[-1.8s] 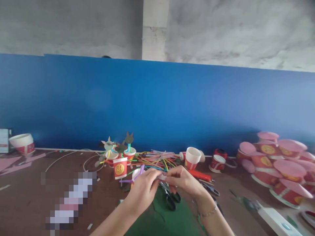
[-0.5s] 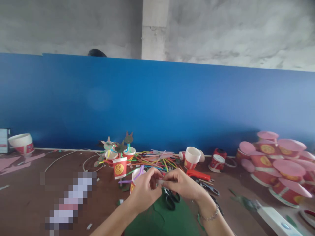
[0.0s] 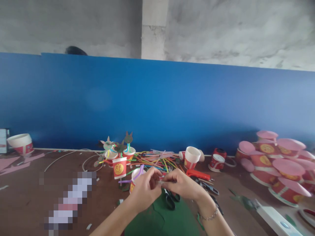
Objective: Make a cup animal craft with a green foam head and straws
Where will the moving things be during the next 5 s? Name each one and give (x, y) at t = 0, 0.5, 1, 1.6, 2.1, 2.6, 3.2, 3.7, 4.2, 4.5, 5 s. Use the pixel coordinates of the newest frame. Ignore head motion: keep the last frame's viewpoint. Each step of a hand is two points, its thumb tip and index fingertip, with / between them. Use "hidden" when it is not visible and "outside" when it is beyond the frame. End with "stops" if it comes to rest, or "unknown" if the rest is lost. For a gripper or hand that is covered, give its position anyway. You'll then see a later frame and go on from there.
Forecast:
thin white tape roll: (162, 182) (162, 183) (163, 171) (160, 165) (160, 168) (161, 168) (161, 168) (159, 173) (169, 173) hidden hidden
left hand: (159, 186)/(162, 180) (158, 185)/(162, 181) (158, 179)/(158, 174) (154, 168)/(151, 163) (154, 169)/(154, 172) (157, 172)/(156, 172) (154, 171)/(155, 174) (152, 176)/(156, 179) (139, 154)/(142, 158) (144, 158)/(146, 167) (140, 166)/(139, 145)

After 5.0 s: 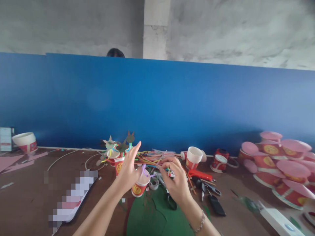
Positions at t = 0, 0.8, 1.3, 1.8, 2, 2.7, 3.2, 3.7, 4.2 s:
red paper cup with purple straws: (140, 184) (152, 201) (153, 204) (154, 207) (154, 210) (154, 218) (153, 217) (140, 191) (141, 191)
left hand: (142, 166)/(142, 145) (150, 180)/(151, 181) (150, 183)/(151, 182) (155, 173)/(152, 182) (155, 173)/(153, 183) (157, 185)/(153, 189) (155, 177)/(151, 188) (150, 167)/(148, 172) (150, 172)/(150, 174)
right hand: (162, 168)/(162, 172) (156, 173)/(156, 177) (158, 174)/(157, 178) (158, 175)/(158, 178) (158, 175)/(158, 179) (156, 186)/(159, 185) (156, 180)/(158, 181) (168, 173)/(164, 174) (168, 181)/(163, 175)

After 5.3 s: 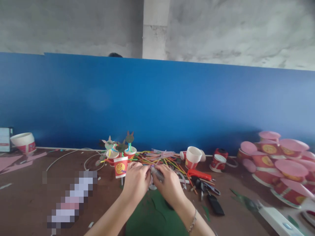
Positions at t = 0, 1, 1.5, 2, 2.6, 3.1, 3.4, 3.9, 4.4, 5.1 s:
red paper cup with purple straws: (149, 183) (150, 183) (151, 182) (149, 180) hidden hidden hidden hidden (137, 175) (137, 178)
small grey stapler: (157, 174) (160, 173) (158, 173) (163, 173) hidden hidden hidden hidden (164, 180) (164, 180)
left hand: (148, 169)/(151, 170) (149, 170)/(154, 167) (148, 170)/(153, 170) (148, 168)/(149, 171) (150, 172)/(152, 175) (150, 173)/(152, 180) (151, 174)/(154, 178) (149, 170)/(150, 172) (141, 161)/(140, 163) (142, 161)/(142, 162)
right hand: (155, 174)/(152, 171) (158, 170)/(155, 169) (156, 173)/(153, 170) (163, 171)/(161, 168) (156, 171)/(154, 177) (157, 173)/(155, 179) (158, 173)/(157, 179) (161, 173)/(160, 176) (155, 209)/(152, 206) (157, 196)/(151, 195)

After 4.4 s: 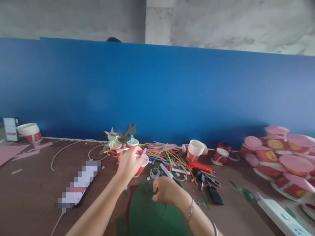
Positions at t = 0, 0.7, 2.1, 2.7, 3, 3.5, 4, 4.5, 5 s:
red paper cup with purple straws: (140, 166) (140, 169) (153, 186) (153, 188) (152, 183) (153, 185) (154, 188) stops
round green foam head: (149, 189) (152, 188) (156, 158) (156, 158) (154, 156) (155, 157) stops
left hand: (144, 152)/(143, 154) (144, 152)/(144, 153) (158, 168)/(159, 163) (159, 163)/(160, 162) (157, 160)/(158, 159) (157, 161)/(159, 158) (159, 163)/(160, 162) stops
right hand: (156, 197)/(153, 194) (158, 185)/(153, 184) (160, 159)/(160, 161) (159, 159)/(160, 162) (157, 163)/(154, 160) (150, 182)/(152, 162) (152, 186)/(150, 163) stops

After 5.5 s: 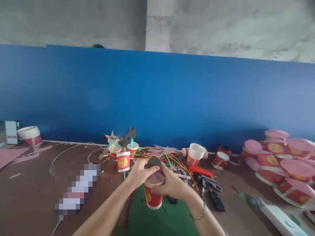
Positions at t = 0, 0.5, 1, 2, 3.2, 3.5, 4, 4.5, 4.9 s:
red paper cup with purple straws: (154, 192) (155, 189) (142, 173) (141, 170) (136, 163) stops
round green foam head: (154, 163) (152, 162) (144, 152) (141, 151) stops
left hand: (160, 168)/(160, 169) (158, 167)/(158, 164) (145, 156)/(143, 159) (139, 157)/(138, 154) (143, 153)/(144, 148) (148, 159)/(151, 156) (148, 161)/(151, 159) (150, 164)/(148, 167) (150, 163)/(150, 165)

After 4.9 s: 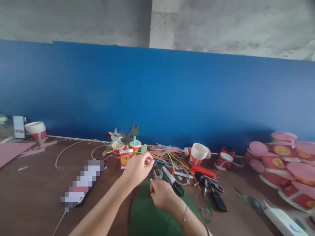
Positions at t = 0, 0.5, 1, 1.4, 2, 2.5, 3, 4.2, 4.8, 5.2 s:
thin white tape roll: (182, 174) (182, 174) (180, 173) (180, 172) (178, 172) (165, 161) (164, 161) (162, 161) (162, 162) (162, 164)
small green foam ear piece: (151, 193) (157, 165) (158, 162) (157, 166) (158, 162) (159, 161) (159, 162) hidden hidden hidden
left hand: (152, 161)/(152, 163) (151, 165)/(154, 164) (157, 162)/(157, 166) (156, 163)/(152, 164) (157, 161)/(157, 168) (158, 162)/(159, 166) (157, 166)/(164, 161) (160, 168)/(162, 167) (161, 166)/(161, 169) (161, 166)/(161, 170)
right hand: (154, 195)/(152, 193) (158, 166)/(158, 166) (159, 165)/(159, 163) (174, 168)/(171, 171) (182, 180)/(178, 180) (167, 166)/(169, 169) (164, 164)/(166, 168) (164, 166)/(164, 170) (163, 167)/(164, 171) (161, 164)/(164, 169)

